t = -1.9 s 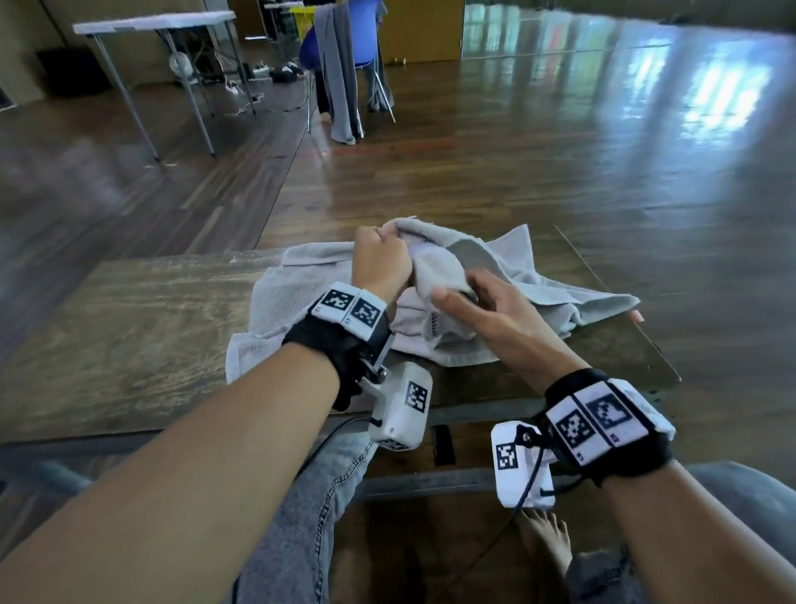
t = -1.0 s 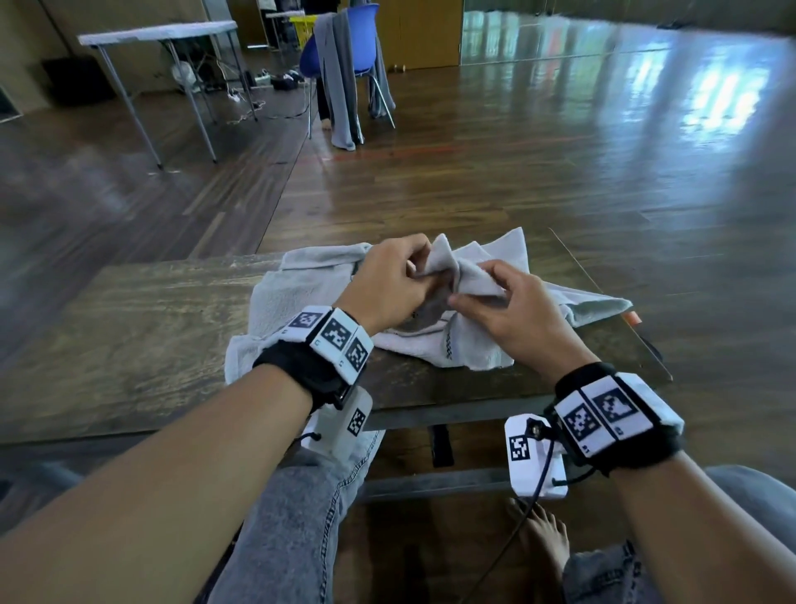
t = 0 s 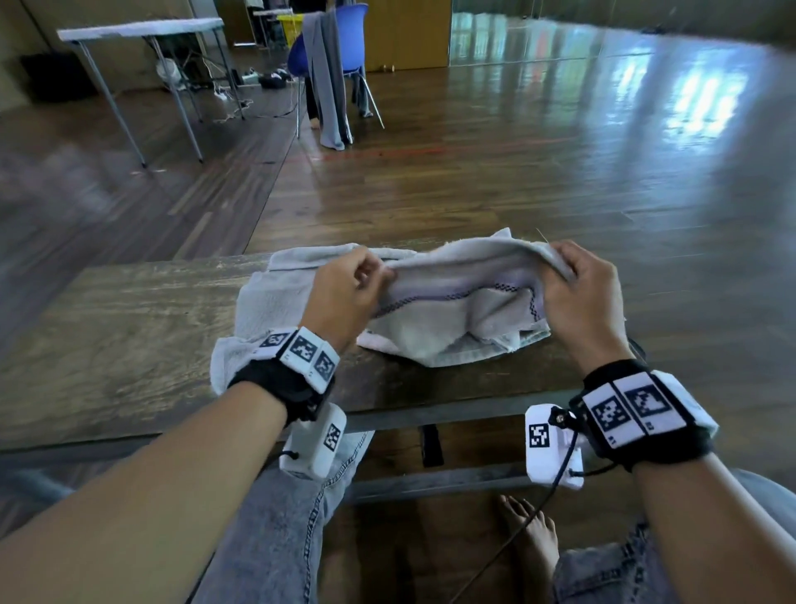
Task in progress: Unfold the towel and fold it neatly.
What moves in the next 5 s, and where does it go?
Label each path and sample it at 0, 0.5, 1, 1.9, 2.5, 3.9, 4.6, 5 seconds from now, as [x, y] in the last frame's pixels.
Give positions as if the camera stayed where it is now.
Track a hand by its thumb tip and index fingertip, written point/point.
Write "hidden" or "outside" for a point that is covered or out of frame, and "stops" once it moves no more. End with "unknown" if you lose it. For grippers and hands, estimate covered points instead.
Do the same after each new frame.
light grey towel with checkered stripe: [458, 303] [447, 405] [484, 369] [411, 346] [345, 163] [357, 242] [352, 268] [346, 334]
left hand: [388, 267]/[380, 280] [400, 398]/[393, 390] [452, 348]/[434, 346] [397, 319]/[402, 320] [273, 153]/[276, 149] [294, 257]/[292, 259] [250, 265]/[230, 284] [237, 345]/[237, 364]
right hand: [543, 265]/[528, 263] [476, 357]/[485, 386] [535, 325]/[525, 342] [415, 280]/[414, 307] [414, 135]/[400, 152] [424, 243]/[430, 255] [456, 231]/[463, 246] [452, 295]/[455, 314]

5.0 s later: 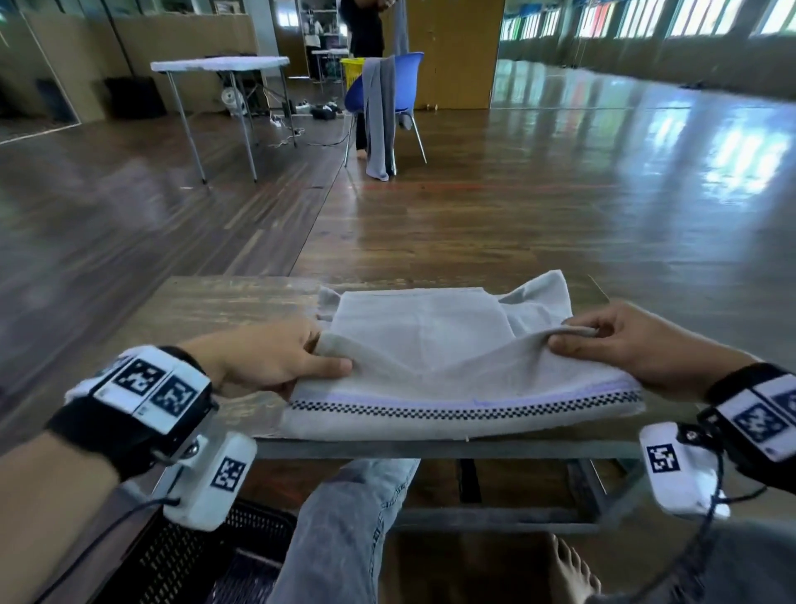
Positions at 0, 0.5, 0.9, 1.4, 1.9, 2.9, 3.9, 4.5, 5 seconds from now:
light grey towel with checkered stripe: [448, 367] [433, 337] [425, 349] [428, 320] [446, 348] [489, 354] [490, 353] [467, 336] [452, 333]
left hand: [355, 368]/[345, 383] [362, 265]/[354, 273] [369, 294]/[354, 295] [360, 309]/[355, 313] [462, 327]/[466, 317] [499, 321]/[497, 335] [509, 325]/[489, 322] [417, 329]/[401, 344] [349, 303]/[359, 307]
right hand: [550, 342]/[546, 358] [491, 261]/[502, 269] [471, 291]/[474, 295] [479, 278]/[482, 279] [467, 356]/[465, 350] [505, 324]/[503, 322] [504, 323]/[504, 317] [556, 292]/[557, 284] [572, 302]/[574, 298]

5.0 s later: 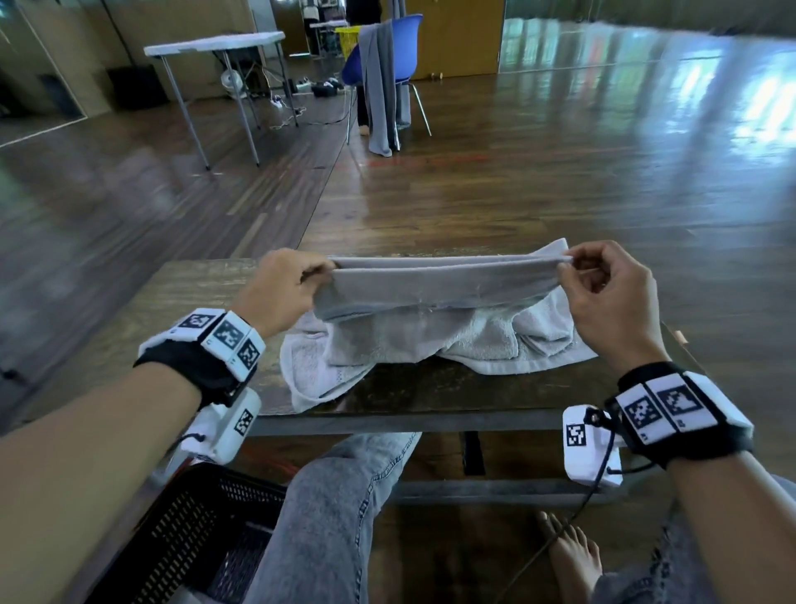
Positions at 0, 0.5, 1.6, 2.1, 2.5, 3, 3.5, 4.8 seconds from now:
light grey towel with checkered stripe: [435, 303] [424, 233] [418, 341] [419, 344] [443, 258] [452, 326] stops
left hand: [329, 275]/[340, 280] [311, 140]/[310, 148] [327, 298]/[325, 306] [337, 306]/[337, 308] [341, 216]/[349, 214] [358, 352]/[354, 341] [355, 333]/[338, 344] [439, 340]/[436, 302]
right hand: [563, 263]/[564, 259] [562, 124]/[567, 118] [513, 298]/[516, 304] [501, 313]/[503, 315] [559, 218]/[554, 210] [567, 371]/[561, 363] [559, 356]/[570, 371] [433, 337]/[444, 301]

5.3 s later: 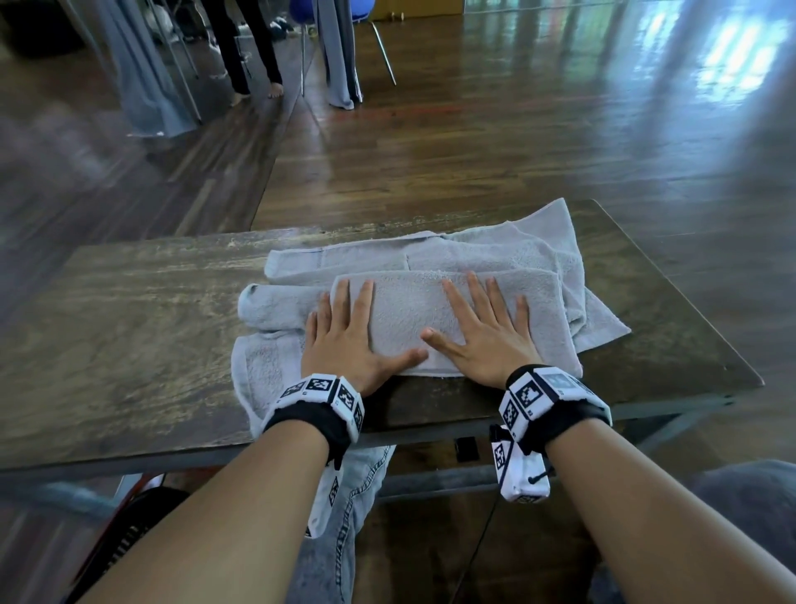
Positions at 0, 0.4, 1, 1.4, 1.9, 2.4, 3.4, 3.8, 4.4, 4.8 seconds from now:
light grey towel with checkered stripe: [435, 320] [437, 321] [434, 321] [440, 321] [444, 320] [467, 318] [512, 315] [511, 316] [514, 317] [501, 318]
left hand: [424, 350]/[367, 279] [420, 355]/[360, 278] [419, 356]/[357, 277] [421, 352]/[358, 279] [364, 313]/[343, 331] [407, 267]/[403, 262] [521, 375]/[532, 322] [522, 372]/[526, 324] [502, 302]/[492, 273] [495, 313]/[483, 271]
right hand: [425, 331]/[446, 278] [455, 339]/[496, 278] [452, 331]/[483, 274] [426, 357]/[436, 300] [433, 355]/[438, 299] [472, 284]/[474, 289] [554, 332]/[562, 289] [550, 321]/[564, 279] [529, 317]/[531, 270] [509, 319]/[527, 276]

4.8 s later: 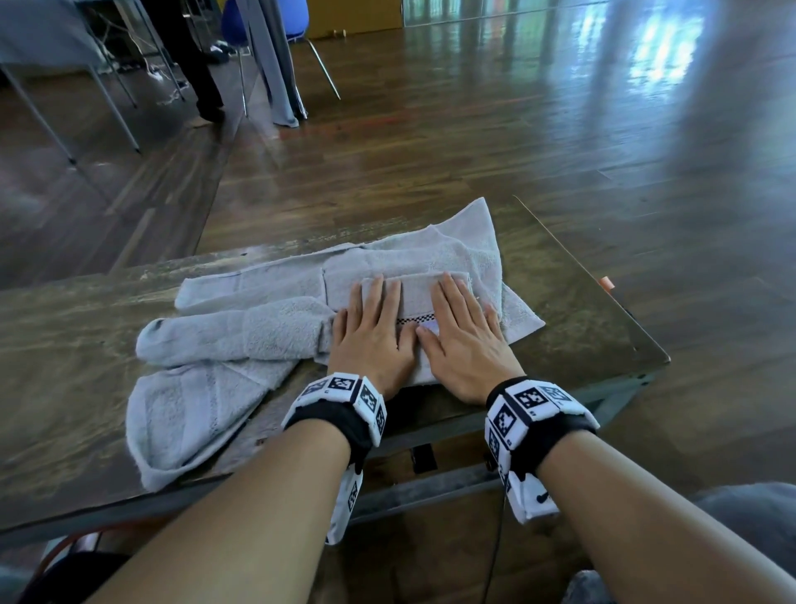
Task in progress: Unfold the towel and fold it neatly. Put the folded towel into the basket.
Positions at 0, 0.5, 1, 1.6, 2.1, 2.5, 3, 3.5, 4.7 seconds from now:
light grey towel with checkered stripe: [417, 324] [416, 324] [409, 325] [408, 326] [374, 320] [175, 382] outside outside outside
left hand: [410, 319]/[395, 278] [406, 319]/[386, 276] [386, 323]/[362, 283] [391, 311]/[362, 303] [363, 300]/[371, 295] [140, 355]/[143, 340] outside outside outside
right hand: [421, 324]/[438, 279] [419, 324]/[445, 278] [418, 327]/[445, 279] [417, 330]/[446, 283] [392, 267]/[433, 230] [240, 335]/[262, 268] outside outside/[48, 574] outside

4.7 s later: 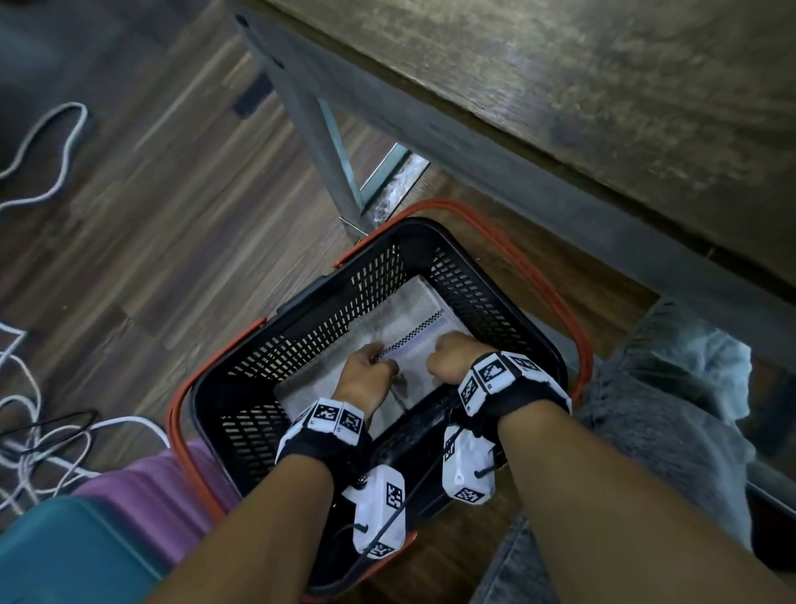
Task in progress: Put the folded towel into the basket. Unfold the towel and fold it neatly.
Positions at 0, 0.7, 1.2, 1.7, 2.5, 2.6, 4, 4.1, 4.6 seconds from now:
light grey towel with checkered stripe: [400, 342] [438, 390] hidden hidden hidden hidden hidden hidden hidden
left hand: [392, 371]/[383, 347] [425, 325]/[423, 333] unknown
right hand: [434, 354]/[438, 368] [409, 291]/[411, 298] unknown

